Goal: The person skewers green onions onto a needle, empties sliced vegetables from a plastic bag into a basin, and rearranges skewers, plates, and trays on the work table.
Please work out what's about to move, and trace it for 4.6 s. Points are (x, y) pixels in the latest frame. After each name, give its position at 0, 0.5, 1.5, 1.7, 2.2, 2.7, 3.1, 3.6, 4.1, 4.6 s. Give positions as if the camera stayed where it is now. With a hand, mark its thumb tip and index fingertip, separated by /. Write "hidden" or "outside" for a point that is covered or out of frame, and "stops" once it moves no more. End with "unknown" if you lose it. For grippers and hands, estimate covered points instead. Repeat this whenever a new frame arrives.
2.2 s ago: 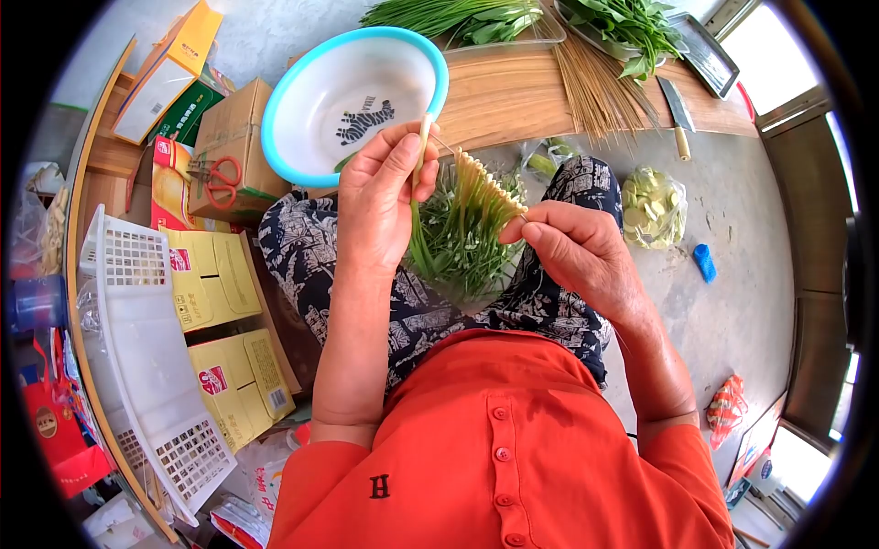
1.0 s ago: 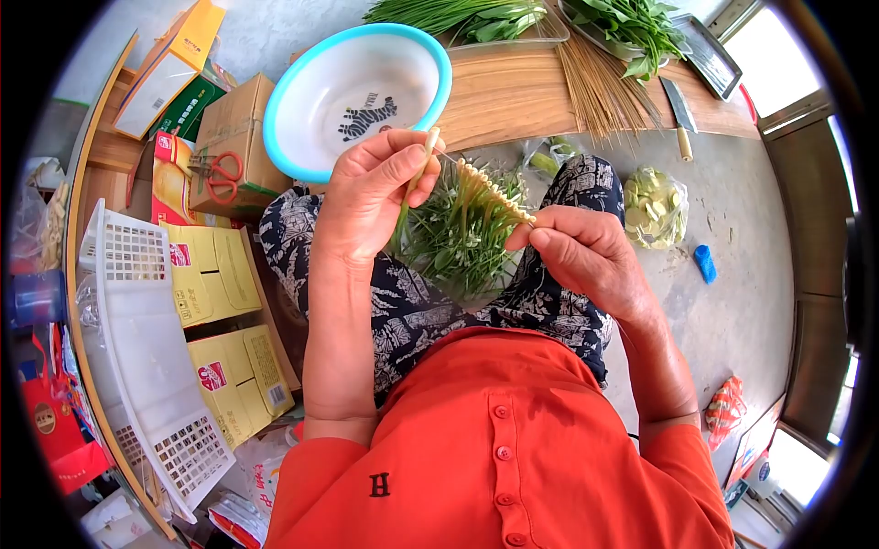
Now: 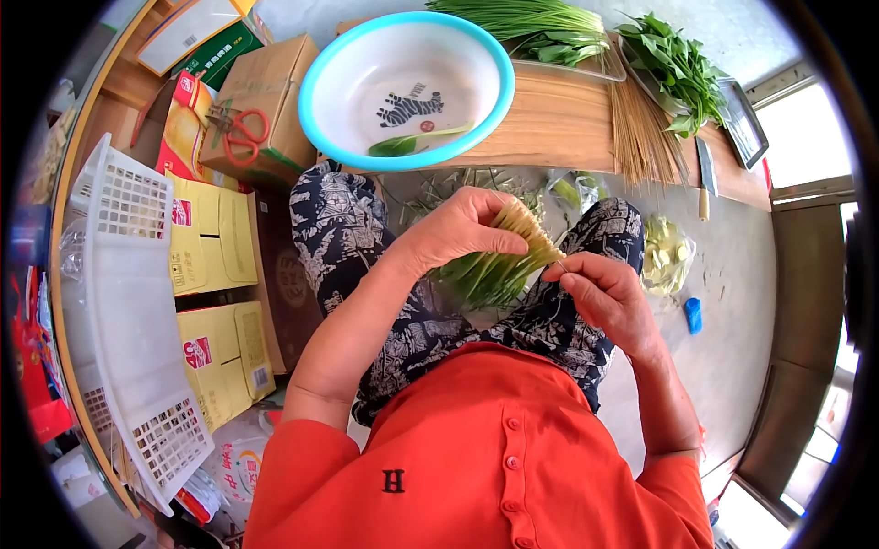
skewer of green onions: (511, 250) (492, 226) (507, 239) (503, 239) (499, 238) (502, 241) (502, 247) (500, 244) (499, 249) (495, 251)
left hand: (525, 247)/(531, 235) (513, 220)/(517, 211) (513, 214)/(518, 208) (509, 212)/(513, 208) (502, 199)/(512, 195) (492, 196)/(508, 191) (519, 220)/(528, 200) (502, 209)/(512, 200) (512, 226)/(528, 214) (523, 236)/(526, 226)
right hand: (566, 278)/(552, 278) (553, 243)/(542, 249) (567, 246)/(554, 255) (561, 249)/(549, 256) (562, 243)/(550, 253) (565, 248)/(553, 257) (565, 249)/(551, 260) (565, 250)/(553, 259) (564, 253)/(551, 264) (556, 249)/(544, 261)

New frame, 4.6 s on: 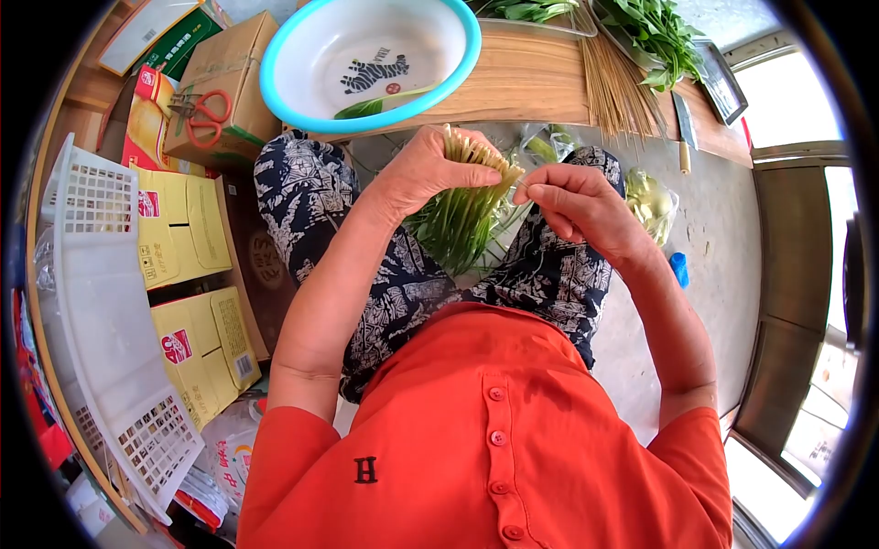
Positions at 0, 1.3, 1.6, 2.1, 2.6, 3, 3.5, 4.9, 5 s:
skewer of green onions: (470, 196) (469, 187) (471, 187) (471, 188) (458, 171) (476, 91) outside outside outside
left hand: (499, 178)/(501, 169) (468, 143)/(476, 140) (474, 143)/(483, 139) (473, 145)/(479, 141) (436, 122)/(442, 113) (307, 58)/(347, 51) (310, 79)/(343, 83) (359, 72)/(413, 99) (380, 83)/(420, 118)
right hand: (535, 189)/(523, 204) (523, 171)/(534, 169) (511, 170)/(526, 158) (510, 171)/(525, 163) (555, 183)/(554, 170) (614, 107)/(604, 95) unknown

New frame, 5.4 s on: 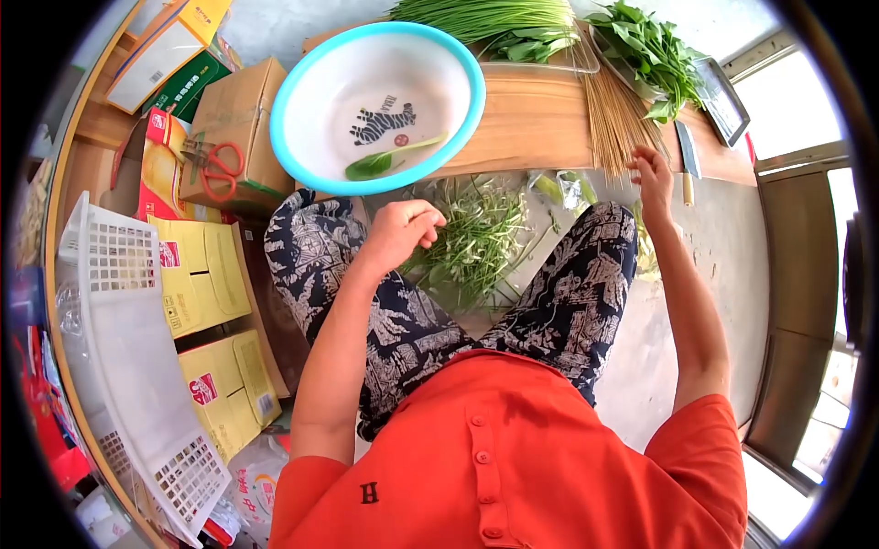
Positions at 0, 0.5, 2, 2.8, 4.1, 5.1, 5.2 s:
clear plastic bag: (644, 250) hidden (654, 244) (650, 243) (646, 270) (641, 270) (639, 269)
sliced zucchini: (644, 253) hidden (645, 243) (642, 245) (642, 269) (636, 270) (632, 269)
left hand: (435, 214)/(440, 225) (429, 185)/(432, 191) (415, 211)/(416, 216) (396, 198)/(405, 204) (375, 184)/(381, 182) (394, 176)/(388, 171) (389, 178)/(383, 173)
right hand: (640, 158)/(637, 146) (672, 183)/(666, 167) (667, 266)/(675, 261) (664, 249)/(664, 256) (647, 283)/(647, 287) (639, 289)/(637, 292) (639, 287)/(637, 290)

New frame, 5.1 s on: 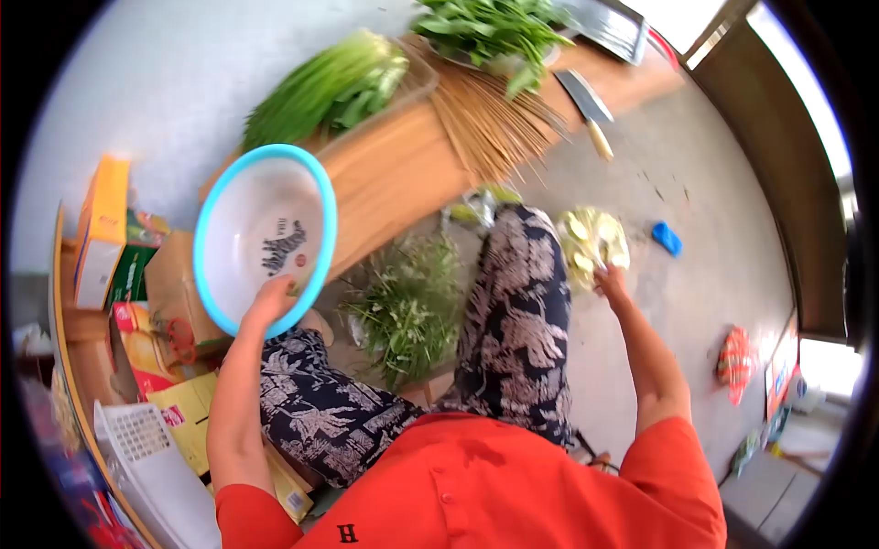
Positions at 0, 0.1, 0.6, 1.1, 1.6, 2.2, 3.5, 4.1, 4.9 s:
green leaf with a pale stem: (293, 288) (292, 289) (248, 168) hidden hidden hidden hidden hidden hidden
clear plastic bag: (592, 247) (588, 249) (591, 248) (590, 248) (594, 263) (651, 282) (219, 277) (234, 251) (223, 263)
sliced zucchini: (589, 248) (584, 251) (587, 250) (586, 250) (591, 267) (630, 313) (231, 296) (238, 255) (226, 265)
left hand: (297, 296)/(292, 292) (297, 296)/(291, 293) (246, 171)/(242, 173) (340, 132)/(334, 93) (338, 336)/(330, 307) (445, 373)/(439, 340) (149, 261)/(155, 267) (177, 221)/(180, 227) (238, 295)/(222, 280)
right hand: (595, 270)/(596, 274) (593, 269)/(594, 272) (597, 269)/(596, 274) (601, 268)/(599, 271) (635, 227)/(639, 241) unknown

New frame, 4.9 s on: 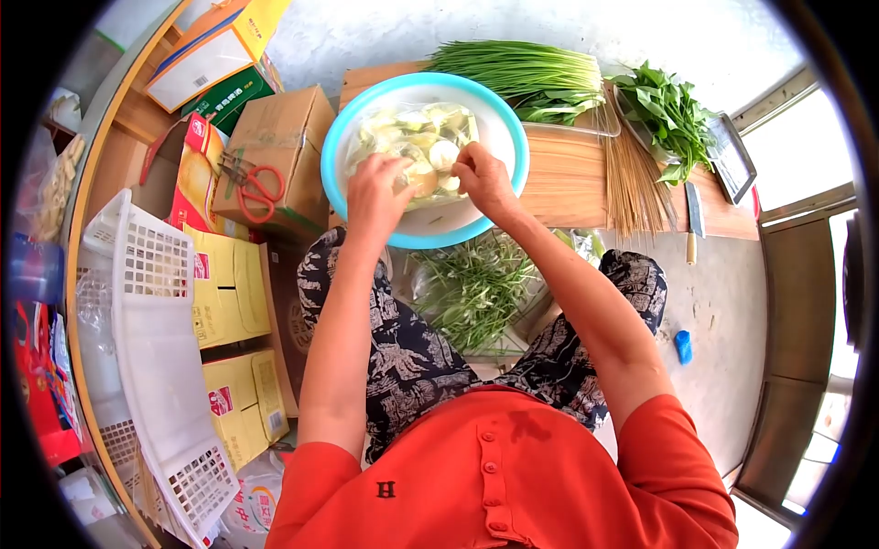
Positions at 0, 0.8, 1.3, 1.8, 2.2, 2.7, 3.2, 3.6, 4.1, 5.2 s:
clear plastic bag: (412, 148) (421, 149) (436, 153) (467, 150) (468, 143) (455, 148) (443, 127) (445, 109) (454, 114) (387, 155)
sliced zucchini: (415, 152) (418, 153) (427, 157) (445, 152) (445, 152) (440, 163) (431, 181) (435, 194) (444, 201) (444, 201)
left hand: (411, 186)/(407, 162) (408, 194)/(398, 184) (420, 185)/(408, 185) (436, 90)/(431, 100) (468, 63)/(461, 72) (420, 65)/(416, 73) (357, 46)/(355, 58) (358, 55)/(354, 61) (444, 91)/(416, 81) (370, 104)/(375, 111)
right hand: (457, 168)/(460, 166) (460, 197)/(462, 175) (500, 199)/(497, 192) (513, 192)/(521, 173) (510, 171)/(527, 151) (528, 139)/(530, 146) (536, 59)/(534, 71) outside/(508, 9) (425, 23)/(421, 36) (417, 162)/(431, 132)

